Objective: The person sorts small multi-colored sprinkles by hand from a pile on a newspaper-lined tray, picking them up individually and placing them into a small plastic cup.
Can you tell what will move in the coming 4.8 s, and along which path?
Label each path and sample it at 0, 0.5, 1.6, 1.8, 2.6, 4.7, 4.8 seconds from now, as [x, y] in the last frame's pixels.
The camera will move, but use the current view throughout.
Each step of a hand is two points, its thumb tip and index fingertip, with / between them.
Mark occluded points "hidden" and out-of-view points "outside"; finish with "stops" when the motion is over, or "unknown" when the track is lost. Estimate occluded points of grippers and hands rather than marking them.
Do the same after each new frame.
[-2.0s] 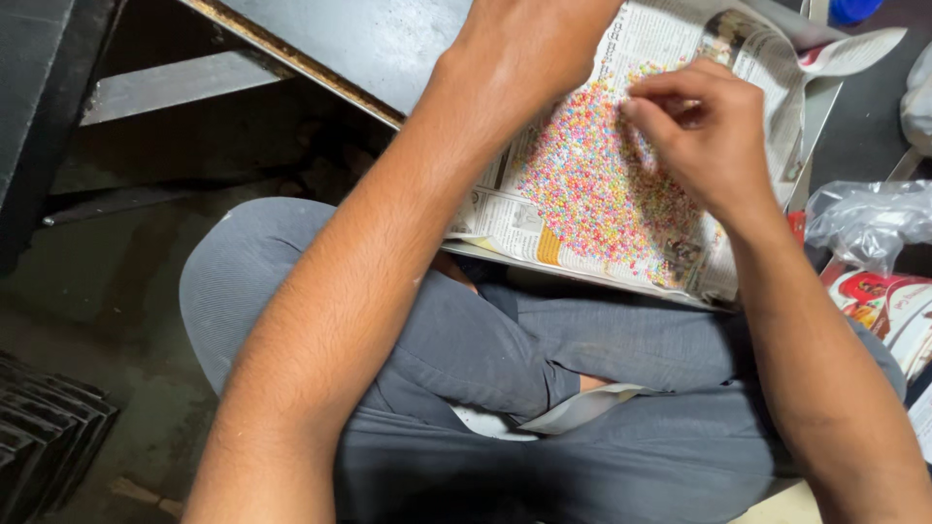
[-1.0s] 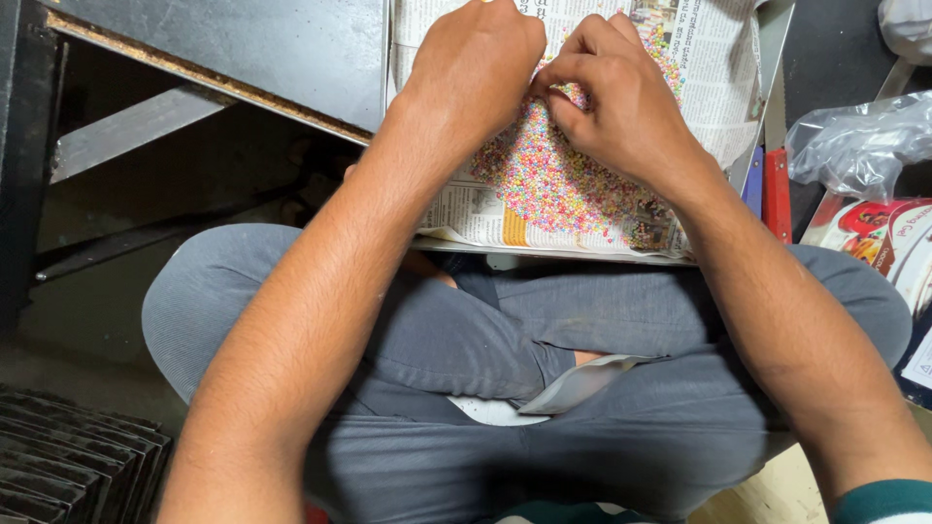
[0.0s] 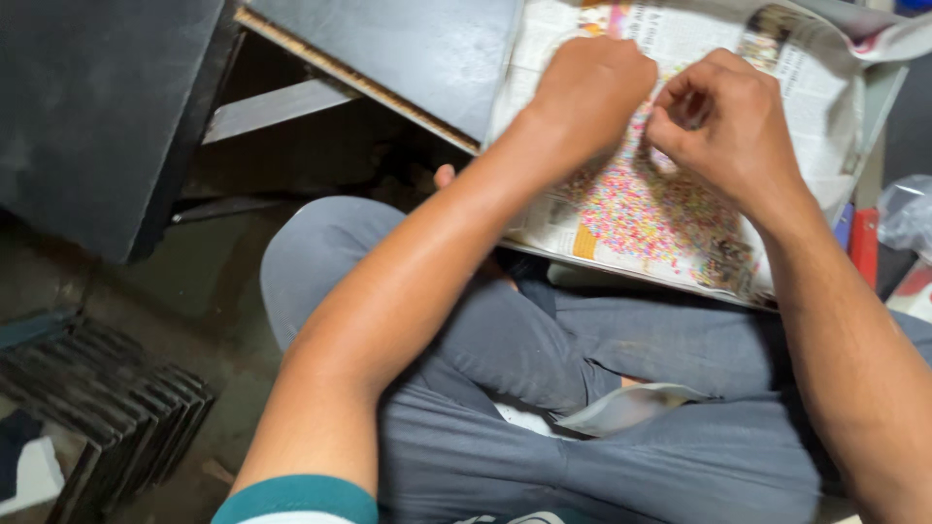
left hand: [628, 100]/[628, 90] [593, 118]/[577, 97] [606, 175]/[616, 164] [618, 202]/[622, 197] [613, 197]/[621, 192] [577, 95]/[584, 68] [580, 102]/[584, 77]
right hand: [655, 118]/[673, 111] [685, 104]/[695, 95] [688, 191]/[681, 172] [683, 196]/[676, 178] [687, 192]/[679, 176] [658, 204]/[665, 192] [656, 203]/[663, 190]

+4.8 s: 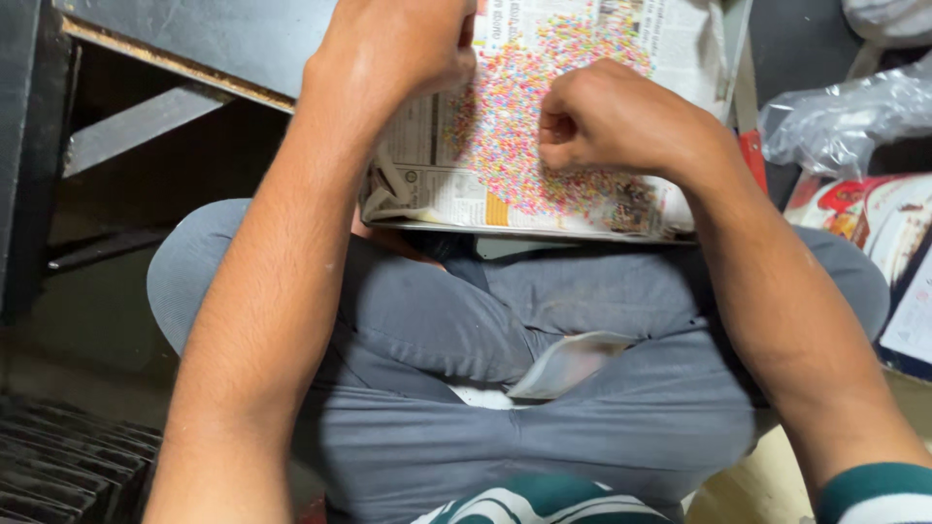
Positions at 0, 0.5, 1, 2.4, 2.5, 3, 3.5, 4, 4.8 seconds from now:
left hand: [457, 63]/[456, 36] [481, 51]/[473, 33] [461, 40]/[456, 12] outside outside [479, 275]/[430, 259] [516, 219]/[507, 180] [393, 197]/[392, 146] [372, 150]/[347, 136]
right hand: [554, 154]/[560, 140] [559, 159]/[556, 141] [538, 158]/[537, 144] [499, 59]/[481, 21] [553, 85]/[543, 57] [772, 203]/[767, 181] [737, 192]/[728, 169] [682, 191]/[668, 175] [581, 206]/[588, 195]

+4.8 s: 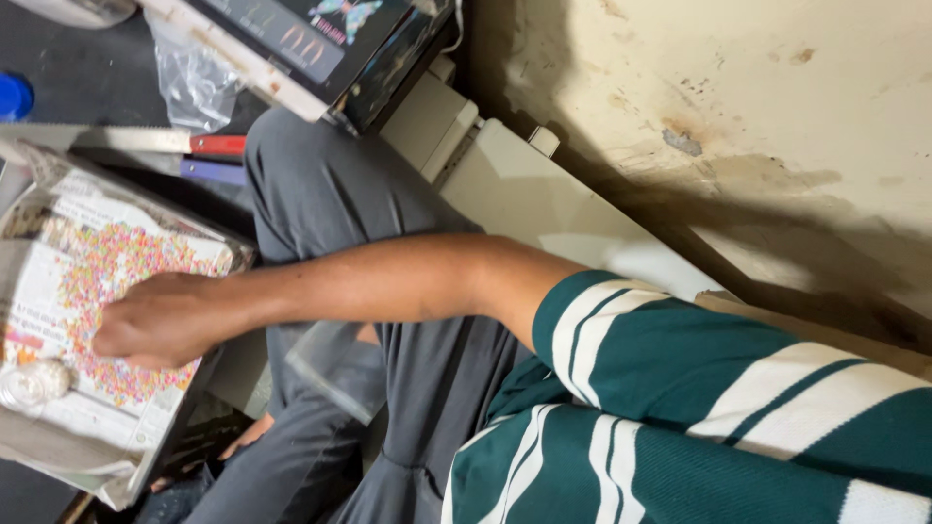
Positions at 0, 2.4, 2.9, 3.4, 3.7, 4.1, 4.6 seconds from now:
left hand: [126, 451]/[116, 461] [61, 344]/[41, 348] unknown
right hand: [136, 359]/[132, 347] [61, 318]/[42, 318] [86, 287]/[76, 273] [95, 309]/[82, 305] [93, 299]/[87, 296] [108, 328]/[100, 319] [97, 316]/[99, 297]

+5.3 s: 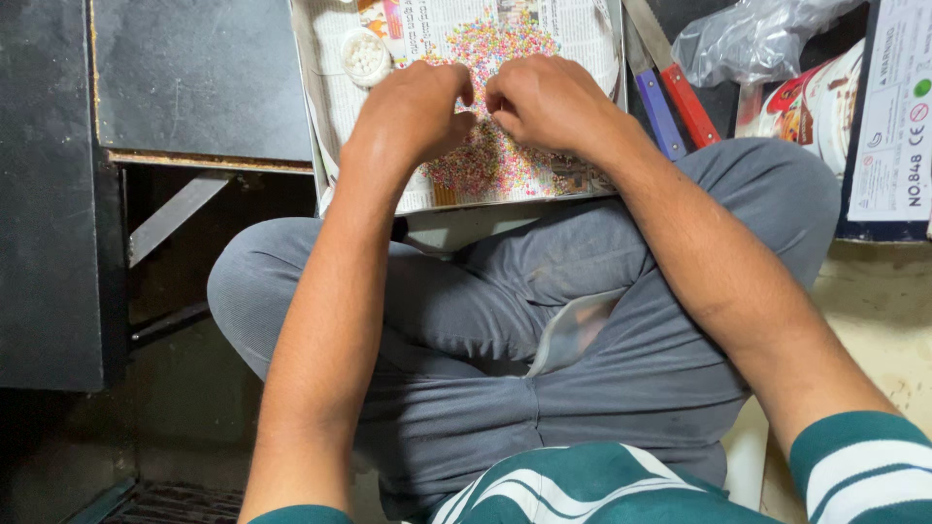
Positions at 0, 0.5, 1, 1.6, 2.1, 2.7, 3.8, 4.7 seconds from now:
left hand: [467, 123]/[460, 101] [419, 106]/[411, 80] [403, 102]/[403, 85] [427, 110]/[425, 101] [466, 109]/[460, 101] [469, 107]/[469, 104] [453, 79]/[447, 80] [419, 50]/[416, 36]
right hand: [502, 116]/[498, 107] [486, 97]/[487, 76] [484, 76]/[480, 52] [524, 42]/[520, 30] [509, 73]/[508, 61] [520, 60]/[522, 48] [525, 97]/[522, 80] [498, 78]/[501, 68]

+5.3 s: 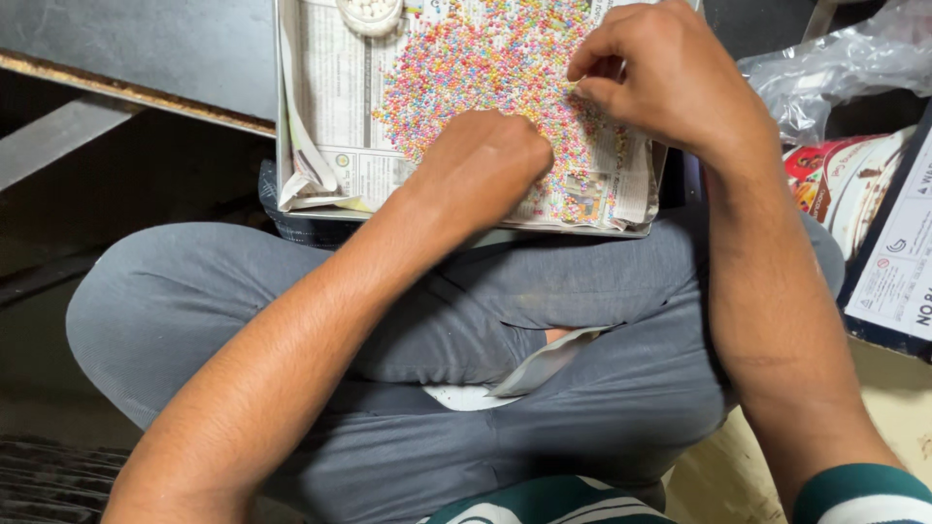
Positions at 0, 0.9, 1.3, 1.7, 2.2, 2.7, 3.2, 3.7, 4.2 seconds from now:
small white sprinkle: hidden hidden hidden hidden hidden hidden [433, 10] [409, 32] outside
left hand: [522, 166]/[515, 167] [517, 155]/[525, 156] [485, 113]/[486, 112] [453, 104]/[453, 99] [313, 22]/outside outside outside outside outside
right hand: [583, 89]/[577, 70] [589, 92]/[578, 72] [586, 133]/[573, 117] [558, 160]/[550, 145] [490, 55]/[484, 5] outside [444, 18]/outside [422, 37]/[420, 20] outside

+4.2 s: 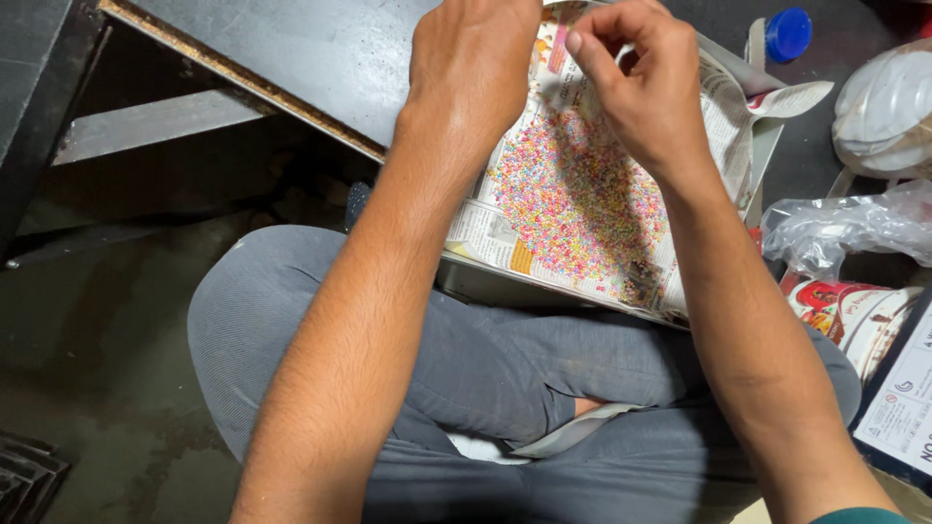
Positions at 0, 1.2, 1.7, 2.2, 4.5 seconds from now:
right hand: [567, 45]/[571, 46] [602, 117]/[579, 102] [563, 134]/[563, 120] [557, 140]/[564, 131] [551, 100]/[558, 97]

